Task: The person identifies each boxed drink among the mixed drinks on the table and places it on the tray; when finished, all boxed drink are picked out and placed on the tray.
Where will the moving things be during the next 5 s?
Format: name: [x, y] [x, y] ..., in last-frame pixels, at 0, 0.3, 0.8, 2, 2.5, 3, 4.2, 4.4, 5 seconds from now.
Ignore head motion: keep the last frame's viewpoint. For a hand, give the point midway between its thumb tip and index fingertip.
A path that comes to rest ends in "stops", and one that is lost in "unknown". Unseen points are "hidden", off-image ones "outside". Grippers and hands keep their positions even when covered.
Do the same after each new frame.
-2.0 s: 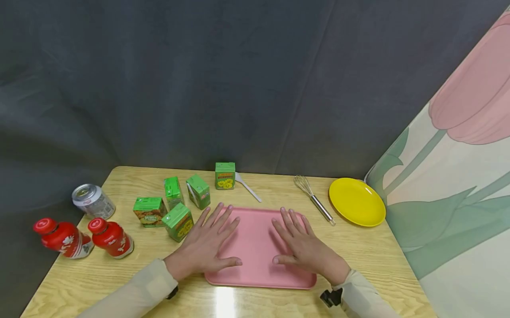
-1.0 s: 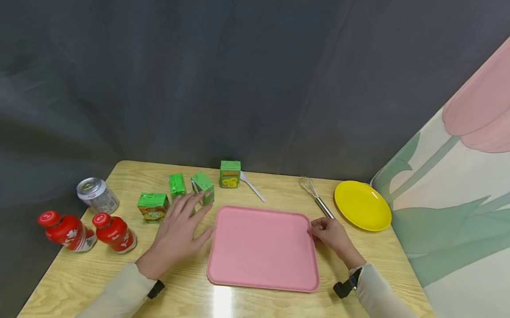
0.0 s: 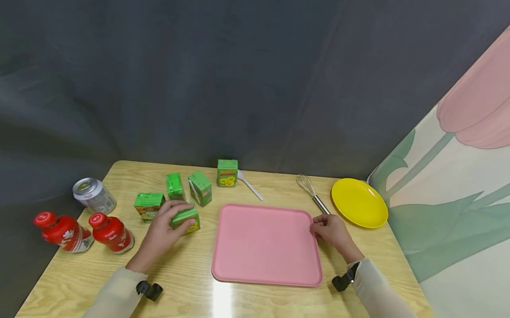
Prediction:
green juice box with yellow fruit print: [185, 220] [187, 220] [218, 211] [297, 216] stops
green juice box with straw: [200, 189] [200, 189] [200, 189] [200, 189] [200, 189] [204, 191] [209, 193] stops
left hand: [200, 214] [201, 216] [234, 210] [314, 216] [300, 203] [219, 183] [222, 185] stops

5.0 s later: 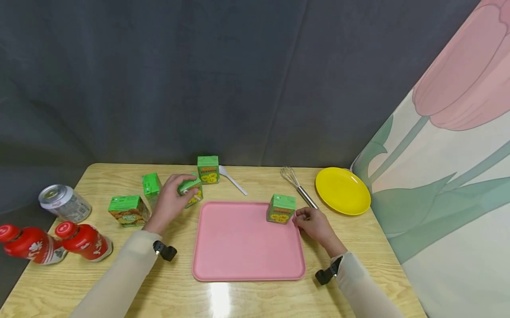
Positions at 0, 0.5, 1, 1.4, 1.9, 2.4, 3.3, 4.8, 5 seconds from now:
green juice box with straw: [190, 193] [191, 193] [216, 191] [245, 205] [252, 209] stops
green and orange drink box: [129, 211] [129, 211] [129, 211] [129, 211] [129, 211] [129, 211] [138, 212] [154, 221] [155, 220]
left hand: [203, 184] [204, 185] [230, 190] [259, 205] [265, 209] [257, 201] [144, 202] [165, 214] [165, 215]

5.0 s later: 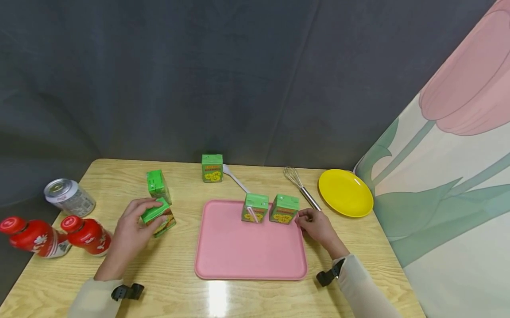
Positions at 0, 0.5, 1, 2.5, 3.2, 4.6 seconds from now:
green and orange drink box: [159, 217] [166, 215] [201, 205] [224, 207] stops
bright green drink box: [159, 186] [159, 186] [159, 186] [159, 186] [164, 192] [168, 199]
left hand: [169, 212] [177, 211] [213, 203] [204, 182] [172, 183] [177, 192]

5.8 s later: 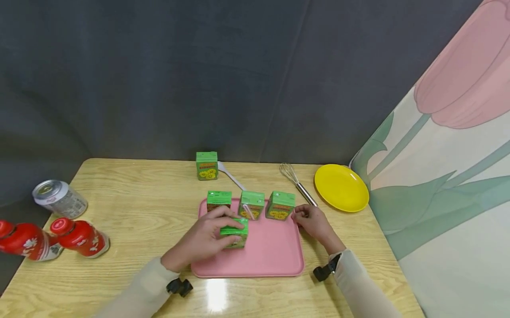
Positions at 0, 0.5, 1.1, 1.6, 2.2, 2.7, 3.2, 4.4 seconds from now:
bright green drink box: [234, 233] [279, 237] stops
green juice box with yellow fruit print: [207, 166] [207, 166] [207, 166] [207, 166] [207, 166] [206, 167] [193, 178] [179, 194]
left hand: [249, 236] [295, 239] [296, 238] [236, 175] [206, 160] [209, 163] [199, 172] [190, 188]

